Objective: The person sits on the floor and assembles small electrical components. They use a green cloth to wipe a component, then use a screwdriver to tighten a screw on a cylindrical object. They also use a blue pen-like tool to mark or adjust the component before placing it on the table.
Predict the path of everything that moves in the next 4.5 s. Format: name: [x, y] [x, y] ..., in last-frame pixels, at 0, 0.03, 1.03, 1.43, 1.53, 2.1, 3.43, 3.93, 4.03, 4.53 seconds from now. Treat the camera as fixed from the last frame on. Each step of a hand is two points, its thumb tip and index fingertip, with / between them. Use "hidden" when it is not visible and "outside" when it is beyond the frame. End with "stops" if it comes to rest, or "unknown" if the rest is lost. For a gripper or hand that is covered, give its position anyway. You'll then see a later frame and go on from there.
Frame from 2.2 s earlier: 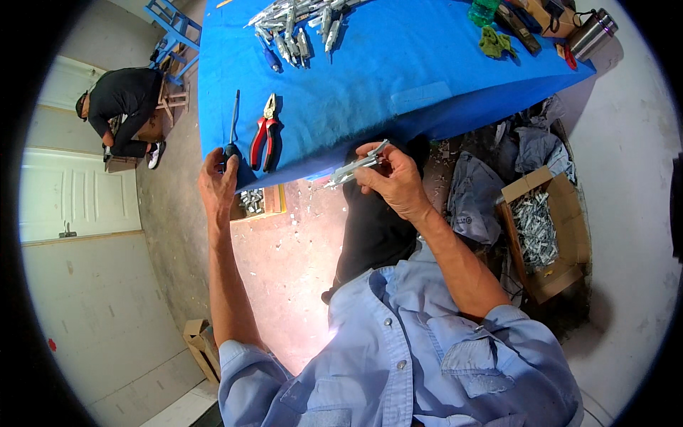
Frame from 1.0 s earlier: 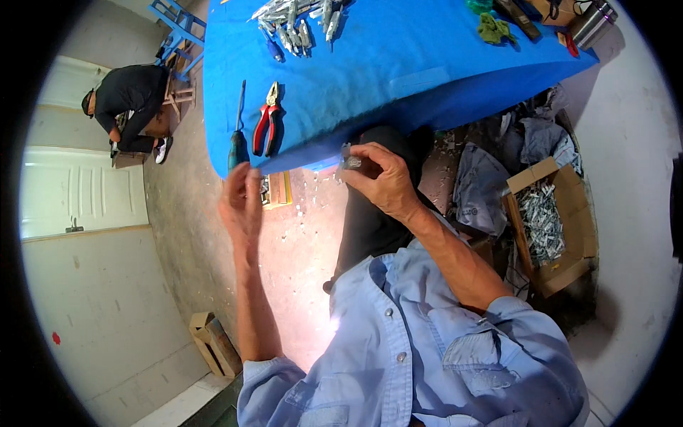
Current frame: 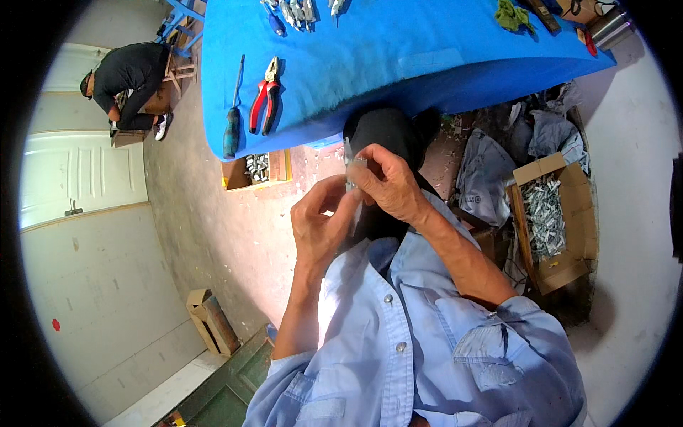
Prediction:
flat metal bracket: [348, 163] [348, 164] [348, 172] [339, 169] [334, 172] [331, 198] [308, 187] [226, 169] [247, 147] hidden
gray cylindrical motor with white prongs: [359, 167] [359, 167] [359, 171] [367, 169] [367, 168] [367, 168] [373, 174] [357, 176] stops
tapered gray and white shaft housing: [353, 190] [353, 190] [357, 196] [359, 194] [359, 194] [359, 198] [371, 204] [354, 205] [355, 200] [369, 198]
left hand: [354, 194]/[350, 180] [354, 195]/[349, 181] [343, 189]/[345, 184] [338, 185]/[341, 179] [334, 185]/[338, 178] [340, 211]/[340, 197] [313, 196]/[321, 183] [223, 175]/[233, 163] [235, 153]/[245, 143] [384, 182]/[383, 158]
right hand: [351, 170]/[352, 172] [350, 172]/[352, 173] [351, 173]/[354, 174] [356, 167]/[356, 171] [356, 168]/[357, 170] [362, 163]/[356, 168] [374, 153]/[355, 158] [362, 155]/[347, 157] [362, 153]/[347, 155] [361, 151]/[354, 152]

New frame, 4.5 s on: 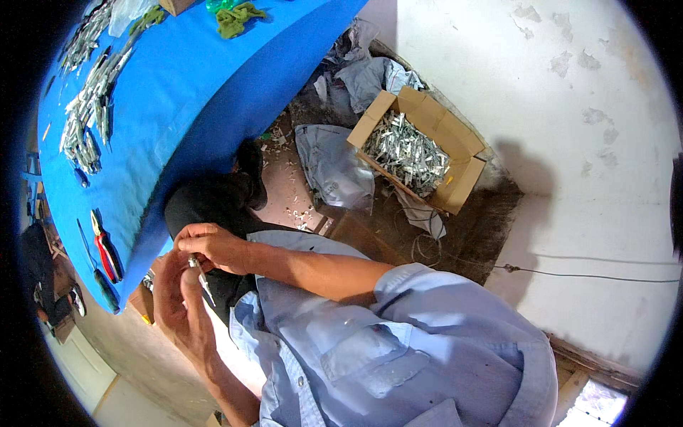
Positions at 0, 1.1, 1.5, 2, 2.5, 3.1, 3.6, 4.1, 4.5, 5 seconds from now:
gray cylindrical motor with white prongs: [194, 263] [191, 275] [193, 276] [201, 278] [204, 281] [196, 266] [196, 267] [200, 268] [203, 272] [207, 292]
tapered gray and white shaft housing: [203, 282] [197, 292] [199, 293] [204, 292] [207, 295] [200, 290] [194, 293] [197, 292] [202, 294] [204, 302]
left hand: [188, 272]/[179, 251] [207, 294]/[203, 285] [210, 293]/[203, 285] [214, 294]/[203, 287] [216, 298]/[205, 291] [208, 294]/[200, 289] [202, 296]/[190, 288] [206, 302]/[196, 293] [210, 300]/[192, 291] [211, 306]/[197, 298]
right hand: [181, 245]/[177, 248] [186, 270]/[171, 276] [187, 266]/[173, 276] [194, 269]/[184, 278] [196, 269]/[187, 279] [192, 269]/[180, 267] [200, 275]/[185, 265] [201, 283]/[189, 270] [200, 284]/[195, 276] [211, 296]/[194, 289]

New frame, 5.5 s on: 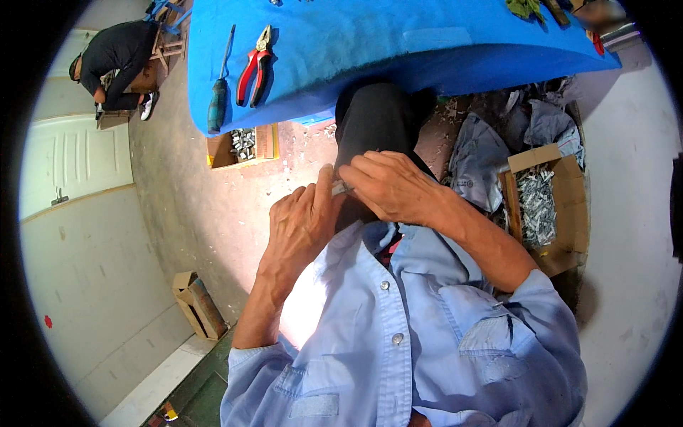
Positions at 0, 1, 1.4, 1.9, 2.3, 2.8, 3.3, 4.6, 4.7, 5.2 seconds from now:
gray cylindrical motor with white prongs: [346, 186] [343, 175] [342, 178] [343, 177] [345, 175] [346, 177] [343, 175] [353, 163] [354, 166] [354, 174]
tapered gray and white shaft housing: [336, 189] [333, 179] [332, 182] [334, 181] [335, 179] [337, 182] [333, 178] [308, 188] [313, 185] [316, 185]
left hand: [338, 198]/[329, 183] [332, 190]/[326, 184] [331, 191]/[326, 189] [332, 189]/[329, 190] [337, 186]/[332, 190] [339, 189]/[333, 192] [336, 186]/[328, 193] [316, 185]/[315, 183] [321, 183]/[322, 182] [329, 179]/[331, 177]
right hand: [356, 191]/[354, 181] [348, 187]/[350, 174] [347, 188]/[349, 176] [347, 187]/[351, 176] [351, 182]/[356, 173] [352, 189]/[357, 178] [350, 184]/[350, 172] [351, 170]/[353, 157] [354, 173]/[354, 157] [357, 176]/[354, 164]

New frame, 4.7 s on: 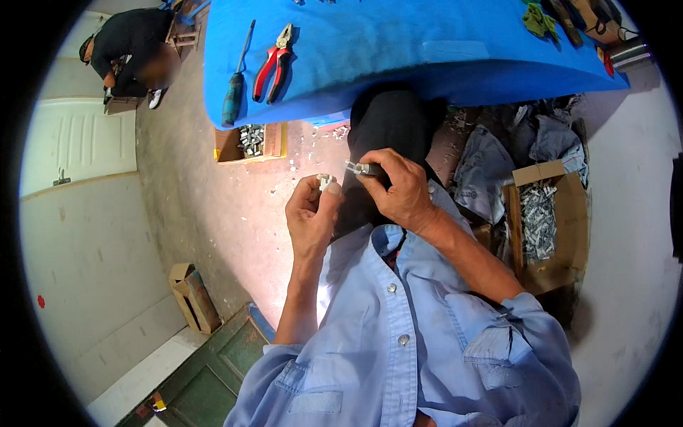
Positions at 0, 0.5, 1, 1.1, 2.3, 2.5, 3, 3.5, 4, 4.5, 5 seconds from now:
gray cylindrical motor with white prongs: [367, 170] [367, 178] [358, 182] [358, 182] [357, 191] [357, 192] [359, 195] [359, 195] [462, 86] [454, 74] [476, 88]
tapered gray and white shaft housing: [324, 185] [328, 185] [325, 183] [324, 183] [325, 196] [330, 198] [335, 201] [322, 199] [302, 193] [310, 187] [334, 167]
left hand: [333, 184]/[334, 183] [341, 181]/[343, 178] [339, 181]/[342, 179] [339, 182]/[341, 180] [337, 197]/[338, 188] [342, 200]/[342, 188] [345, 202]/[345, 190] [335, 200]/[334, 189] [319, 188]/[314, 181] [326, 183]/[323, 180] [352, 166]/[346, 161]
right hand: [366, 176]/[368, 161] [368, 180]/[368, 167] [365, 190]/[358, 168] [364, 191]/[357, 170] [364, 192]/[363, 183] [364, 195]/[363, 188] [367, 194]/[370, 190] [360, 202]/[356, 186] [473, 92]/[459, 75] [463, 76]/[456, 74] [489, 94]/[476, 87]

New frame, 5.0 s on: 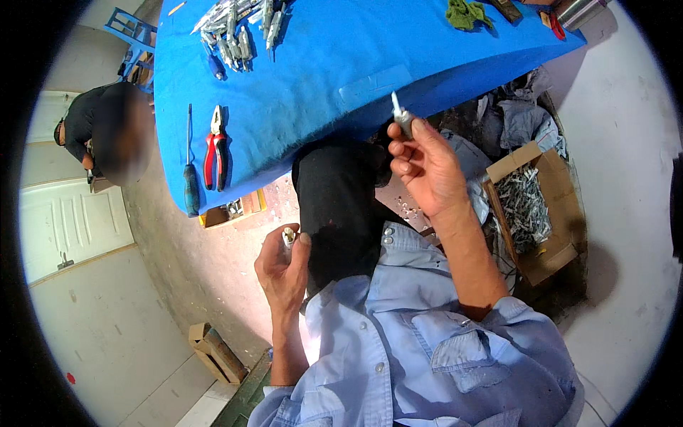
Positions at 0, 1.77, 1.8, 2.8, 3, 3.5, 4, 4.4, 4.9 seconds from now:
gray cylindrical motor with white prongs: [404, 122] [390, 186] [388, 187] [369, 204] [374, 205] [354, 207] [342, 216] [328, 225] [329, 218]
tapered gray and white shaft housing: [288, 239] [332, 226] [334, 225] [348, 221] [333, 221] [303, 180] hidden hidden hidden
left hand: [304, 235]/[298, 229] [355, 211]/[351, 205] [356, 211]/[351, 204] [350, 212]/[347, 207] [346, 213]/[345, 210] [299, 182]/[301, 153] [259, 220]/[265, 199] [246, 240]/[250, 222] [196, 206]/[187, 202]
right hand: [420, 123]/[405, 120] [407, 180]/[382, 197] [406, 184]/[382, 199] [373, 208]/[372, 215] [387, 198]/[371, 217] [365, 198]/[348, 217] [352, 209]/[341, 227] [340, 226]/[324, 221] [334, 212]/[322, 209]

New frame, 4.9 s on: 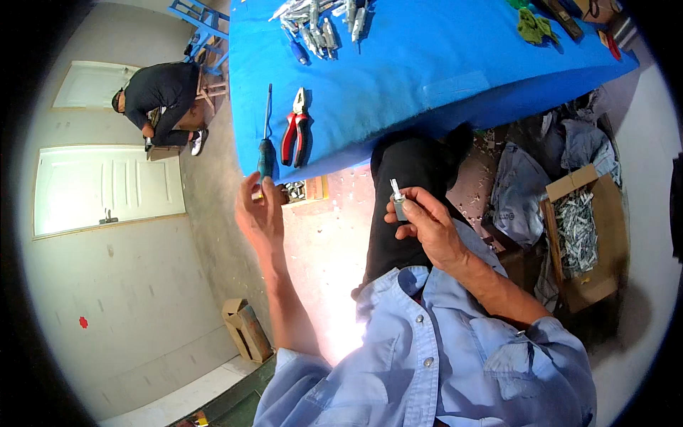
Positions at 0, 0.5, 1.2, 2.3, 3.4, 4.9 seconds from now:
gray cylindrical motor with white prongs: [400, 207] [397, 192] [402, 188] [407, 193] [401, 195] [399, 202]
small blue-handled screwdriver: [296, 47] [296, 47] [296, 47] [296, 47] [364, 219] [361, 258]
left hand: [269, 178]/[259, 174] [268, 156]/[260, 151] [321, 145]/[317, 139] [286, 80]/[275, 77] [351, 250]/[358, 230] [371, 252]/[371, 243]
right hand: [406, 202]/[394, 198] [405, 185]/[391, 185] [415, 181]/[398, 176] [417, 182]/[399, 180] [413, 184]/[393, 181] [409, 194]/[394, 192]

